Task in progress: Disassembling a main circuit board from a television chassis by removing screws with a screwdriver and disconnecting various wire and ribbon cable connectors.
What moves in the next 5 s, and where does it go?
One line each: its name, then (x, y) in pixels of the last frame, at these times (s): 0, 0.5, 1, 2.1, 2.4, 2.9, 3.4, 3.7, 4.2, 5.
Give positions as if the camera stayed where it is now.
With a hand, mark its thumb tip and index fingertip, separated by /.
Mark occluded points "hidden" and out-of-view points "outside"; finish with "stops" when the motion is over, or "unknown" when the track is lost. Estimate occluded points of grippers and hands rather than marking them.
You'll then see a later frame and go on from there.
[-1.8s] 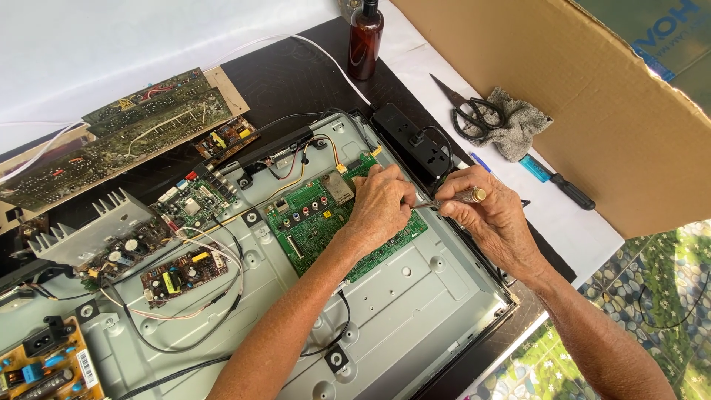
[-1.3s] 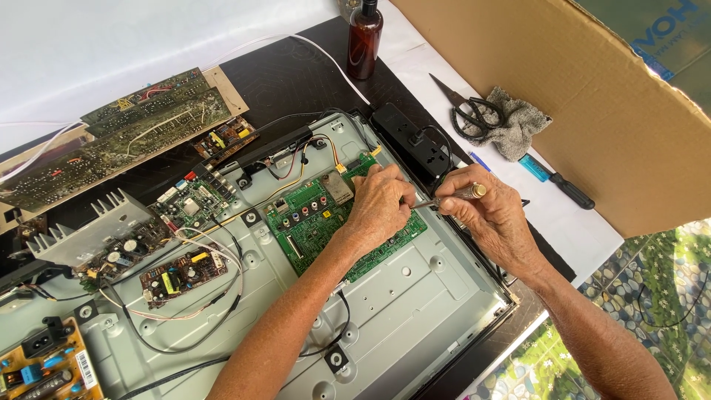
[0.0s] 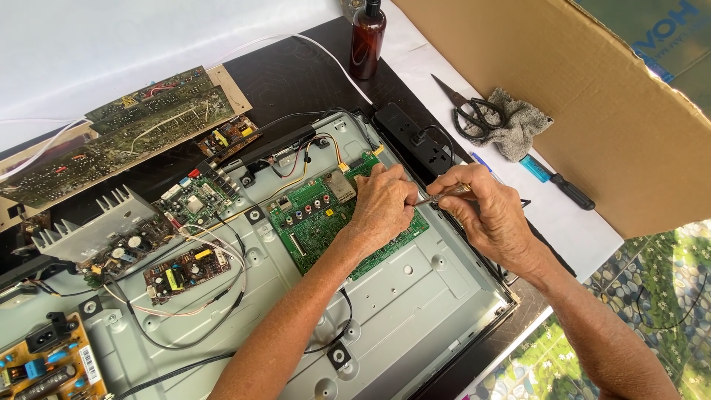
right hand: (439, 197)/(442, 179) (429, 198)/(439, 177) (430, 195)/(434, 173) (423, 194)/(431, 187) (426, 192)/(436, 186) (430, 193)/(439, 183) (424, 201)/(437, 185) (422, 205)/(433, 190) (424, 203)/(435, 190) (428, 199)/(439, 186)

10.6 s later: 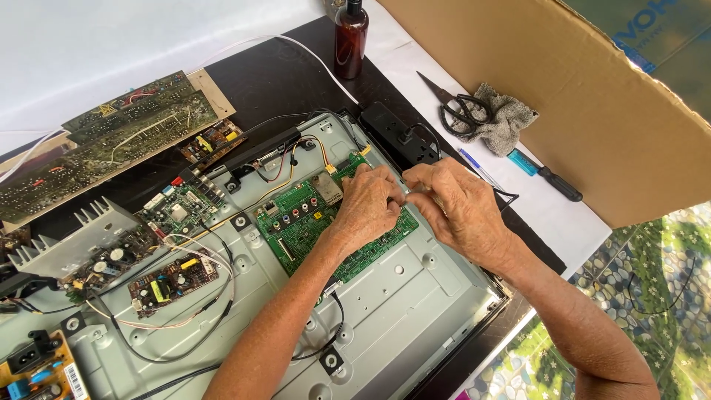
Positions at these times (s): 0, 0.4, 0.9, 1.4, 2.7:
left hand: (392, 209)/(391, 212) (400, 210)/(397, 212) (411, 206)/(391, 218) (411, 206)/(393, 216) (425, 199)/(406, 208)
right hand: (406, 193)/(406, 176) (408, 190)/(396, 170) (398, 199)/(396, 186) (399, 195)/(401, 175) (405, 205)/(391, 186)

